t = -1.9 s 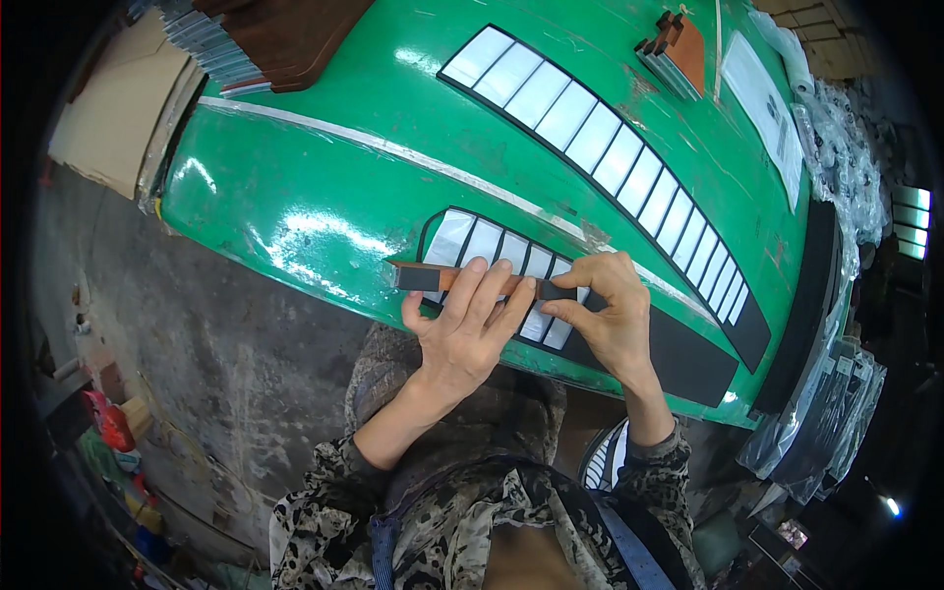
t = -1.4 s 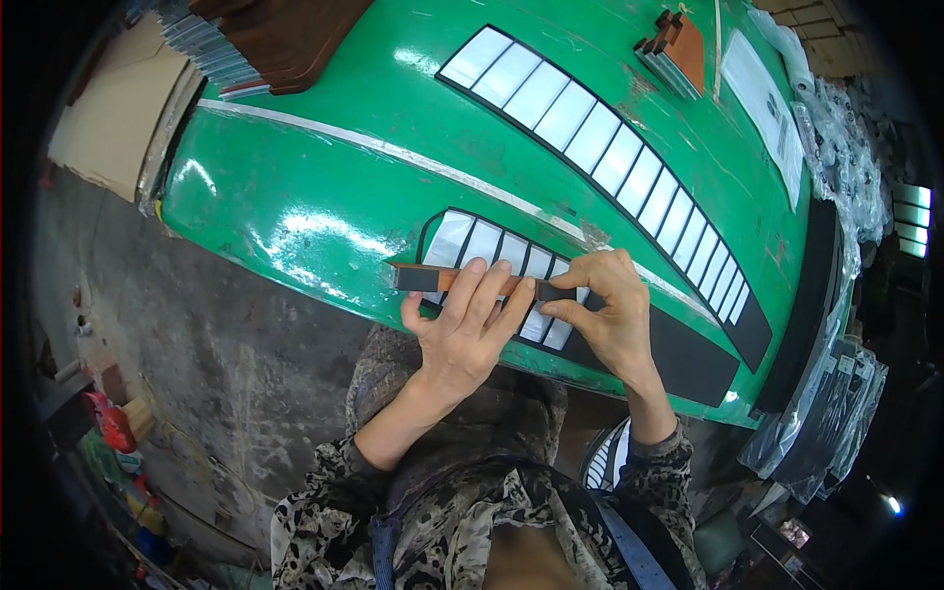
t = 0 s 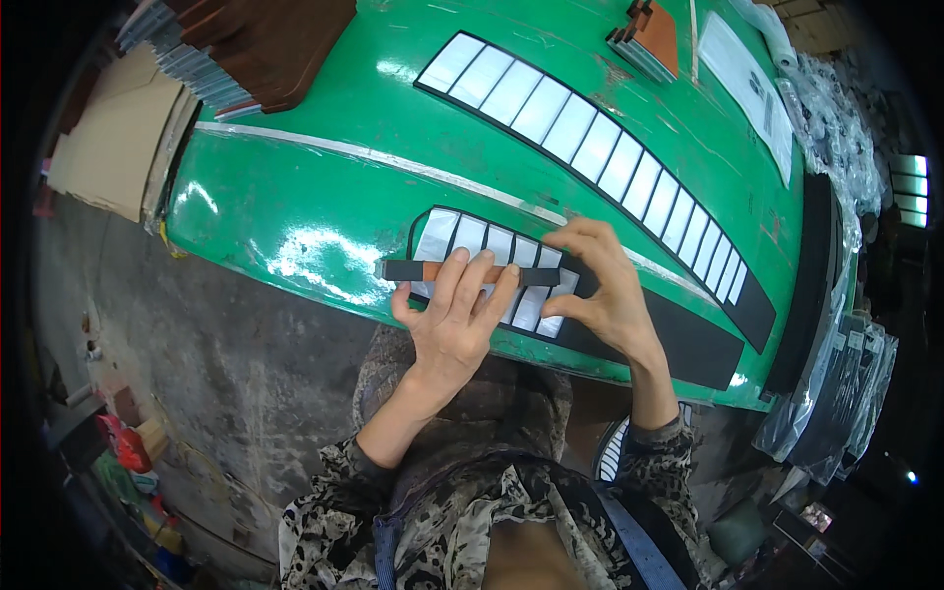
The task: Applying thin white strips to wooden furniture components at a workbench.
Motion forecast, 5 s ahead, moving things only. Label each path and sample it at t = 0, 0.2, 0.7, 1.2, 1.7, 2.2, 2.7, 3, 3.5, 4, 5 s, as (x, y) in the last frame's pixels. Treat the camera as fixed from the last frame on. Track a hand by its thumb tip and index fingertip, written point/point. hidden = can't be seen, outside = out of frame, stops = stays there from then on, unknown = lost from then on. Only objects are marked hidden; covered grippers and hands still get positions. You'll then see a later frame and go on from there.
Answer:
notched brown wooden panel: (470, 274) (463, 261) (453, 255) (454, 255) (454, 257) (455, 258) (451, 271) (450, 270) (444, 256) (476, 191) (668, 33)
small black adhesive pad: (540, 276) (536, 270) (529, 268) (531, 270) (529, 271) (535, 269) (530, 271) (527, 271) (522, 272) (513, 127) hidden
right hand: (541, 300)/(555, 250) (552, 305)/(564, 256) (542, 285)/(552, 260) (543, 282)/(554, 259) (545, 283)/(552, 262) (540, 277)/(542, 252) (528, 274)/(529, 271) (517, 276)/(527, 270) (504, 265)/(515, 262) (531, 288)/(539, 253) (690, 90)/(688, 79)

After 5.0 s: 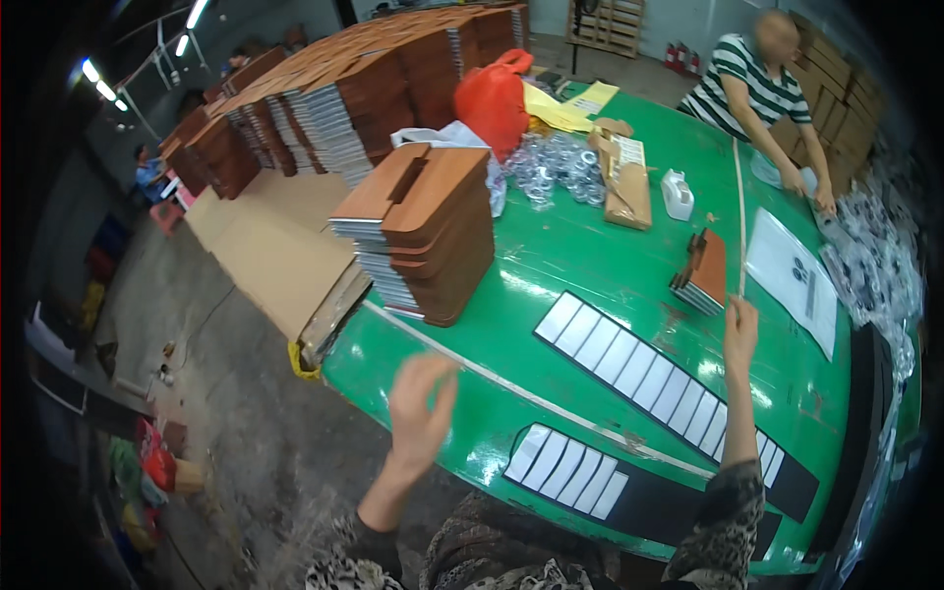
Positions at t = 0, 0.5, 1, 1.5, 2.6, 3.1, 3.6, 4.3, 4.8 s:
notched brown wooden panel: (379, 184) (374, 179) (574, 490) (550, 502) (551, 497) (564, 482) (564, 489) (567, 479) (534, 484)
small black adhesive pad: hidden hidden hidden hidden hidden hidden (623, 462) (632, 481) (546, 490)
left hand: (448, 381)/(451, 363) (435, 201)/(411, 161) (540, 508)/(555, 515) (493, 504)/(489, 479) (503, 478)/(501, 455) (521, 481)/(518, 462) (516, 489)/(515, 470) (527, 474)/(525, 451) (531, 490)/(530, 473)
right hand: (732, 307)/(731, 296) (709, 453)/(704, 446) (613, 492)/(644, 450) (582, 516)/(595, 501) (580, 522)/(584, 496) (626, 474)/(633, 459) (627, 476)/(630, 465) (633, 482)/(627, 471) (550, 501)/(552, 481)

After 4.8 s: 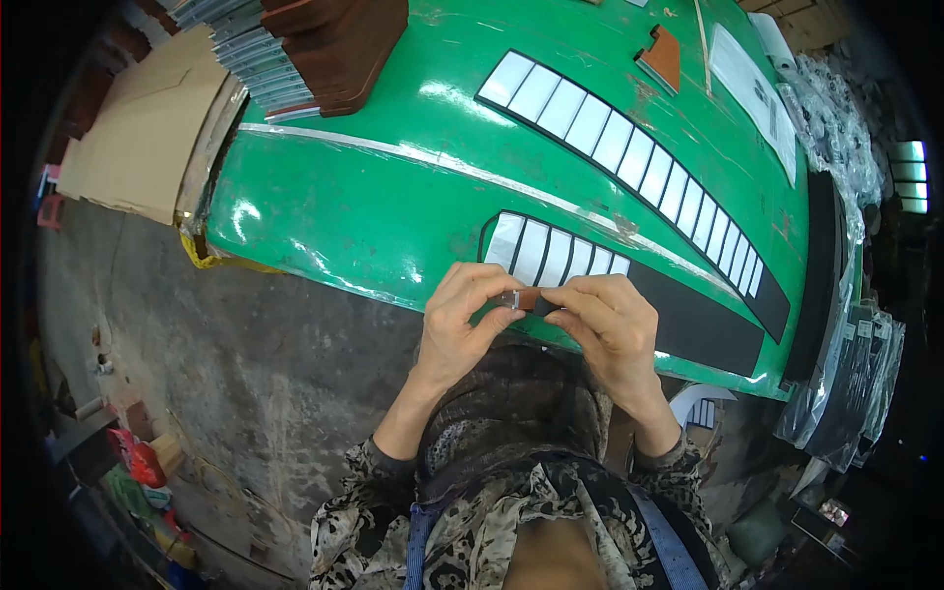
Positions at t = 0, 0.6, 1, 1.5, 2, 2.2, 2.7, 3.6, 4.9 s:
notched brown wooden panel: (527, 299) (523, 305) (522, 305) (529, 299) (571, 298) (569, 295) (515, 294) (517, 278) (560, 287)
small black adhesive pad: (546, 305) (528, 306) (527, 306) (530, 299) (516, 294) hidden hidden hidden (504, 271)
small black adhesive pad: hidden hidden hidden hidden hidden hidden hidden (750, 307) (644, 292)
left hand: (519, 310)/(513, 285) (516, 315)/(514, 289) (516, 315)/(513, 289) (516, 311)/(512, 285) (496, 299)/(496, 277) (471, 294)/(483, 280) (445, 298)/(466, 285) (448, 275)/(467, 249) (570, 321)/(590, 286)
right hand: (551, 321)/(554, 291) (543, 321)/(540, 289) (544, 318)/(540, 289) (545, 316)/(539, 279) (535, 310)/(545, 285) (531, 321)/(531, 285) (731, 293)/(736, 279) (732, 306)/(750, 301) (637, 310)/(649, 283)

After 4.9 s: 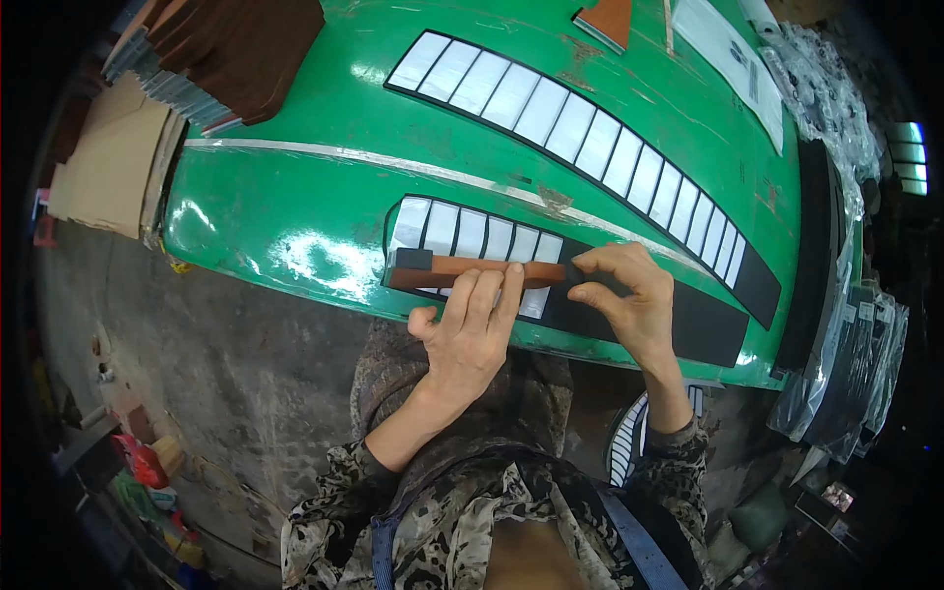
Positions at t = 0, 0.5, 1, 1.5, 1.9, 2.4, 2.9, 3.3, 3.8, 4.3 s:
notched brown wooden panel: (478, 273) (472, 275) (472, 275) (473, 277) (481, 276) (484, 283) (482, 278) (460, 211) (615, 39) (607, 7)
small black adhesive pad: (415, 260) (419, 284) (419, 288) (416, 289) (407, 279) (406, 281) (407, 260) (374, 215) hidden hidden
small black adhesive pad: (574, 274) (551, 282) (551, 283) (549, 284) (546, 280) (542, 277) (539, 273) (512, 140) outside hidden
left hand: (495, 310)/(510, 270) (504, 315)/(520, 285) (505, 313)/(522, 284) (503, 316)/(521, 286) (495, 307)/(517, 281) (494, 303)/(523, 280) (475, 307)/(511, 286) (416, 245)/(410, 223) (401, 170)/(404, 141) (154, 137)/(149, 116)
right hand: (567, 295)/(580, 264) (558, 301)/(559, 271) (557, 299)/(557, 270) (554, 303)/(554, 272) (565, 308)/(570, 262) (556, 315)/(554, 275) (554, 298)/(574, 253) (559, 254)/(587, 200) (628, 69)/(622, 58) (630, 37)/(636, 34)

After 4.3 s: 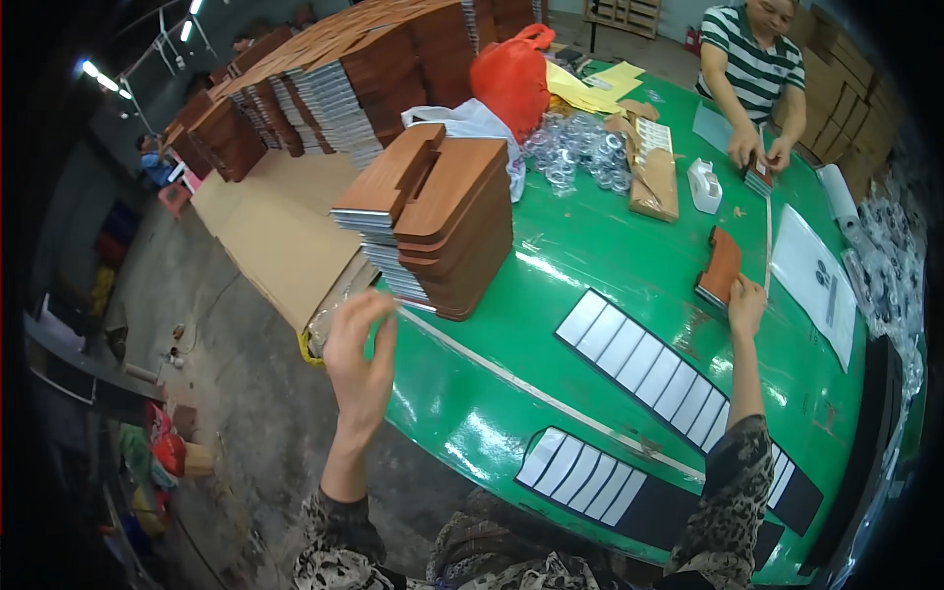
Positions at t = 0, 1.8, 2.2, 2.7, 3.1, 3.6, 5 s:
notched brown wooden panel: (388, 173) (388, 173) (388, 173) (388, 173) (388, 173) (388, 173) (561, 446)
small black adhesive pad: hidden hidden hidden (647, 477) (650, 477) (653, 512) (624, 436)
left hand: (389, 320)/(389, 303) (612, 469)/(630, 456) (633, 456)/(643, 454) (634, 463)/(648, 451) (638, 464)/(652, 447) (633, 521)/(646, 506) (518, 429)/(508, 403)
right hand: (735, 283)/(740, 277) (648, 506)/(663, 483) (658, 493)/(665, 476) (645, 481)/(649, 484) (656, 477)/(658, 476) (659, 520)/(673, 517) (619, 452)/(621, 435)

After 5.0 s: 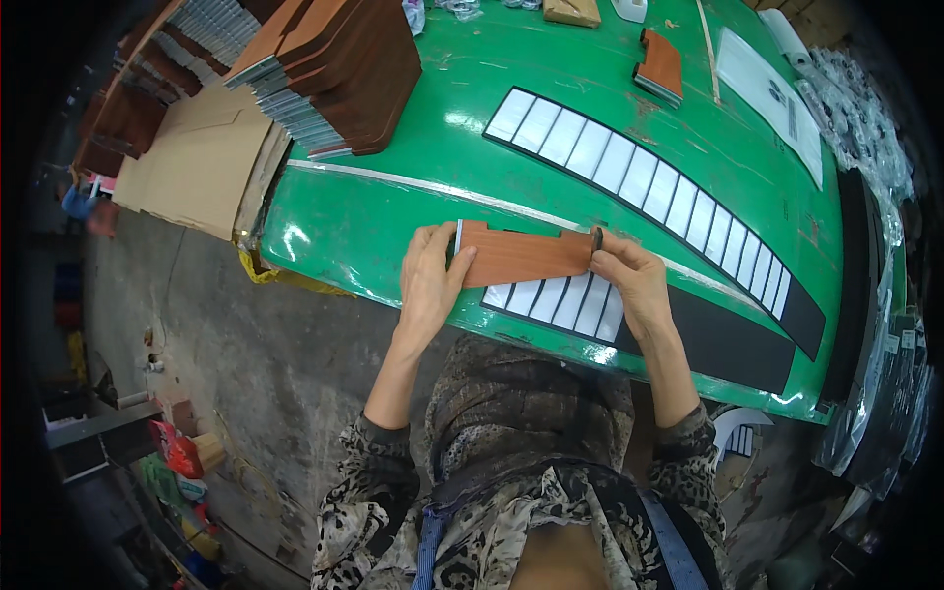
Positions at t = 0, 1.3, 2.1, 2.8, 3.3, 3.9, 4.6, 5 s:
notched brown wooden panel: (524, 255) (498, 297) (500, 297) (536, 280) (511, 279) (526, 257) stops
small black adhesive pad: (596, 239) (497, 295) (498, 295) hidden hidden hidden hidden hidden
black pad sheet, mostly white backing: (673, 199) (673, 199) (673, 199) (673, 199) (673, 199) (680, 240) (690, 244) (687, 246)
left hand: (471, 253)/(453, 227) (498, 305)/(489, 281) (498, 305)/(489, 281) (473, 294)/(481, 278) (445, 289)/(454, 269) (743, 274)/(763, 263) (772, 291)/(776, 284) (775, 288)/(776, 286)
right hand: (594, 257)/(591, 241) (519, 308)/(505, 282) (518, 309)/(504, 281) (505, 303)/(506, 264) (773, 334)/(779, 323) (769, 316)/(793, 283) (772, 319)/(804, 292) (787, 297)/(789, 298)

